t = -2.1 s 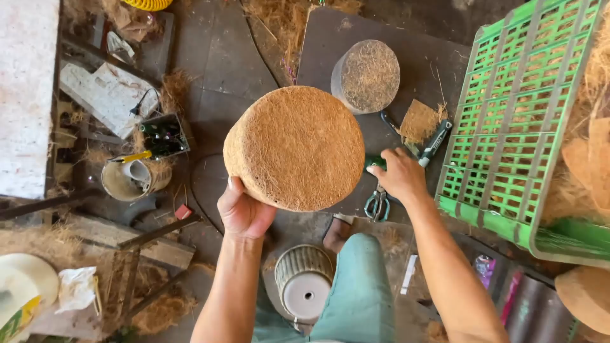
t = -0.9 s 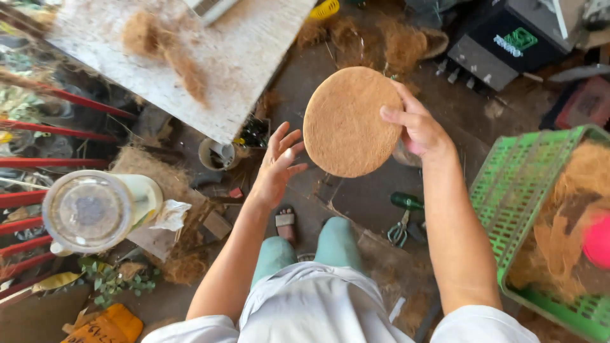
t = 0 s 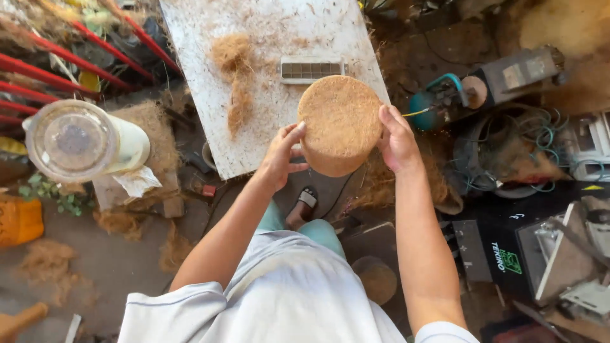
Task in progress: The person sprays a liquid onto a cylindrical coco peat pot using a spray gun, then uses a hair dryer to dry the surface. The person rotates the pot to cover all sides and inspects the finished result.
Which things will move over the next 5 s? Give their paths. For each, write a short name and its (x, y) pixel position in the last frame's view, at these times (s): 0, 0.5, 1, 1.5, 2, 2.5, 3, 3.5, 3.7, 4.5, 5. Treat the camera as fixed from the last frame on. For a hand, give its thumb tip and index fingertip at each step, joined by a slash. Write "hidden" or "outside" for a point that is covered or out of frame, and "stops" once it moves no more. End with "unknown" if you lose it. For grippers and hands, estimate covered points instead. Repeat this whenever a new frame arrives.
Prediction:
brown coco fiber pot: (339, 124) (333, 71) (316, 30) outside (283, 3) outside outside outside outside outside outside
left hand: (304, 123)/(299, 125) (297, 83)/(301, 82) (306, 35)/(302, 27) (280, 1)/outside (271, 15)/(263, 8) (258, 11)/(253, 1) outside outside outside outside outside
right hand: (383, 105)/(374, 100) (376, 46)/(361, 55) (366, 12)/(355, 30) outside unknown

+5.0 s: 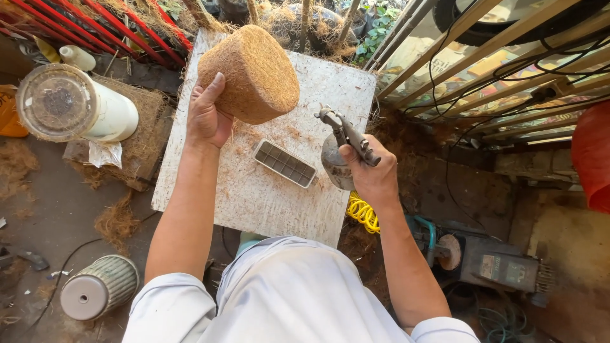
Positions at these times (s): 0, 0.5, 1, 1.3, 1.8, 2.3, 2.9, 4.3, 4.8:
brown coco fiber pot: (250, 74) (256, 81) (258, 91) (263, 109) (244, 103) (245, 105) (249, 110) (257, 107) (261, 112)
metal spray gun: (343, 147) (332, 155) (340, 145) (337, 158) (329, 167) (325, 162) (330, 140) (329, 155) (344, 143)
left hand: (219, 75)/(216, 68) (237, 80)/(233, 70) (238, 90)/(244, 82) (234, 95)/(244, 84) (243, 106)/(241, 94) (236, 106)/(232, 96) (233, 111)/(234, 98) (248, 107)/(243, 89) (244, 112)/(243, 92)
right hand: (341, 146)/(350, 147) (327, 157)/(335, 153) (338, 146)/(345, 145) (334, 158)/(340, 152) (325, 169)/(329, 160) (323, 163)/(329, 160) (332, 134)/(337, 141) (324, 150)/(328, 151) (343, 132)/(350, 147)

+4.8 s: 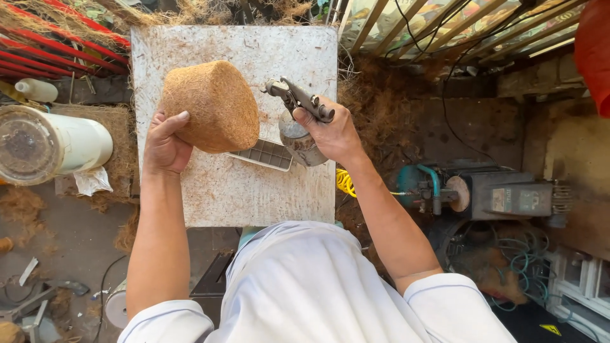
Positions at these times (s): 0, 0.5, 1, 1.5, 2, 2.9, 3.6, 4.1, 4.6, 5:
brown coco fiber pot: (211, 107) (211, 93) (194, 100) (227, 110) (236, 92) (237, 132) (252, 149) stops
metal spray gun: (300, 120) (313, 141) (309, 145) (305, 145) (317, 133) (324, 155) (307, 182) (279, 204) (281, 212) (277, 211)
left hand: (187, 114)/(179, 92) (172, 107)/(171, 85) (182, 96)/(183, 82) (223, 100)/(215, 92) (245, 110)/(236, 93) (258, 172)/(260, 172) (207, 175)/(210, 171) (214, 172)/(225, 166) (227, 178)/(224, 162) (228, 180)/(223, 162)
right hand: (294, 109)/(309, 122) (309, 134)/(324, 148) (305, 145)/(311, 150) (303, 143)/(304, 139) (316, 129)/(326, 140) (325, 151)/(326, 156) (308, 181)/(312, 183) (281, 201)/(283, 204) (284, 213)/(284, 217) (280, 211)/(282, 213)

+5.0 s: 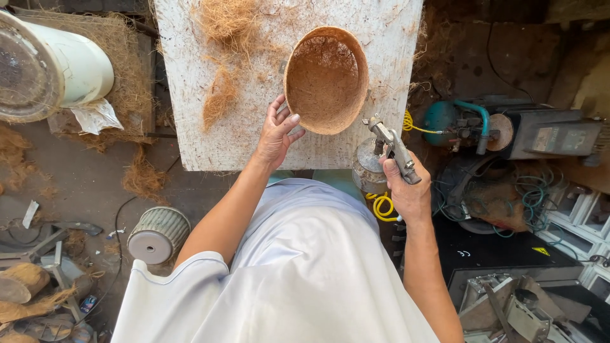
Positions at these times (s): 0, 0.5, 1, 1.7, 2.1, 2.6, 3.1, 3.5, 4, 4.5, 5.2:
brown coco fiber pot: (326, 81) (331, 83) (352, 83) (354, 86) (354, 85) (356, 87) (354, 87) (351, 84) (329, 78) (331, 75) (350, 90)
metal spray gun: (380, 155) (379, 154) (379, 153) (382, 149) (382, 153) (383, 161) (399, 157) (399, 164) (392, 169) (386, 167) (380, 158)
left hand: (300, 117)/(283, 94) (309, 122)/(285, 96) (357, 131)/(307, 100) (359, 135)/(310, 103) (359, 134)/(309, 102) (356, 135)/(308, 100) (356, 136)/(307, 100) (349, 128)/(301, 97) (306, 110)/(281, 100) (332, 125)/(291, 106) (353, 142)/(300, 105)
right hand: (389, 156)/(383, 158) (385, 159)/(385, 153) (381, 147)/(385, 152) (384, 145)/(387, 155) (381, 147)/(386, 160) (382, 154)/(386, 162) (403, 150)/(406, 157) (402, 156)/(405, 160) (395, 163)/(395, 173) (390, 161)/(390, 173) (381, 145)/(386, 160)

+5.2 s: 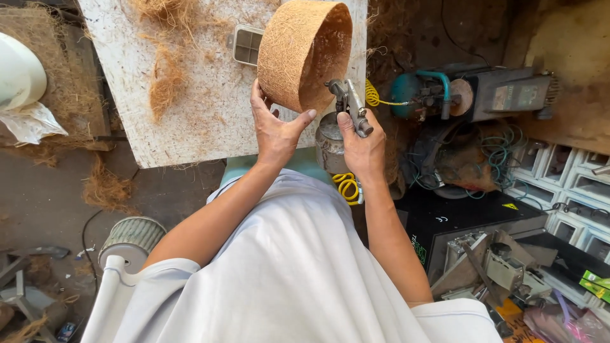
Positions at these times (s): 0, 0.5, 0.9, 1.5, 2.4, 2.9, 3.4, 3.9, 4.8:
brown coco fiber pot: (304, 56) (303, 56) (305, 46) (288, 46) (300, 50) (302, 52) (302, 53) (298, 51) (272, 47)
left hand: (314, 111)/(253, 78) (315, 111)/(254, 78) (286, 75)/(242, 53) (279, 96)/(241, 89) (313, 102)/(251, 65) (315, 103)/(253, 68) (314, 105)/(252, 71) (312, 104)/(249, 69) (244, 65)/(217, 55)
right hand: (341, 109)/(349, 126) (349, 106)/(353, 117) (354, 119)/(356, 128) (350, 122)/(350, 127) (341, 115)/(348, 126) (337, 112)/(341, 118) (342, 105)/(346, 111) (342, 105)/(347, 113) (344, 118)/(348, 126)

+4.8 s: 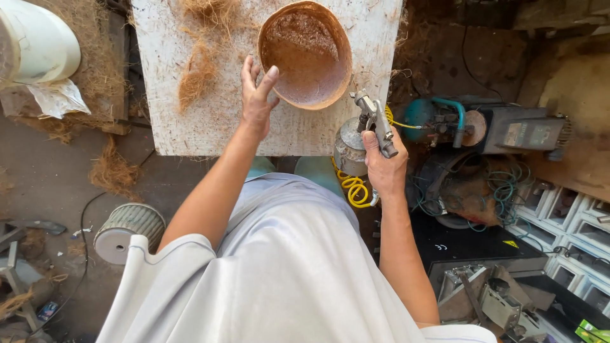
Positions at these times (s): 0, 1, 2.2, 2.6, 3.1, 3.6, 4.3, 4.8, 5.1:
brown coco fiber pot: (305, 55) (329, 53) (328, 54) (313, 50) (311, 49) (320, 54) (323, 57) (325, 54) (311, 55)
metal spray gun: (365, 133) (358, 124) (365, 113) (362, 130) (357, 128) (360, 120) (359, 116) (360, 131) (359, 135)
left hand: (278, 68)/(250, 55) (331, 100)/(275, 64) (329, 105)/(275, 68) (284, 70)/(266, 59) (311, 100)/(269, 84) (322, 104)/(265, 65) (329, 109)/(273, 70) (307, 86)/(264, 59) (274, 68)/(253, 53)
right hand: (367, 130)/(369, 139) (359, 118)/(361, 118) (369, 108)/(373, 119) (364, 126)/(367, 135) (360, 122)/(361, 135) (362, 112)/(359, 125) (362, 101)/(364, 116) (362, 132)/(365, 136) (362, 134)/(363, 137)

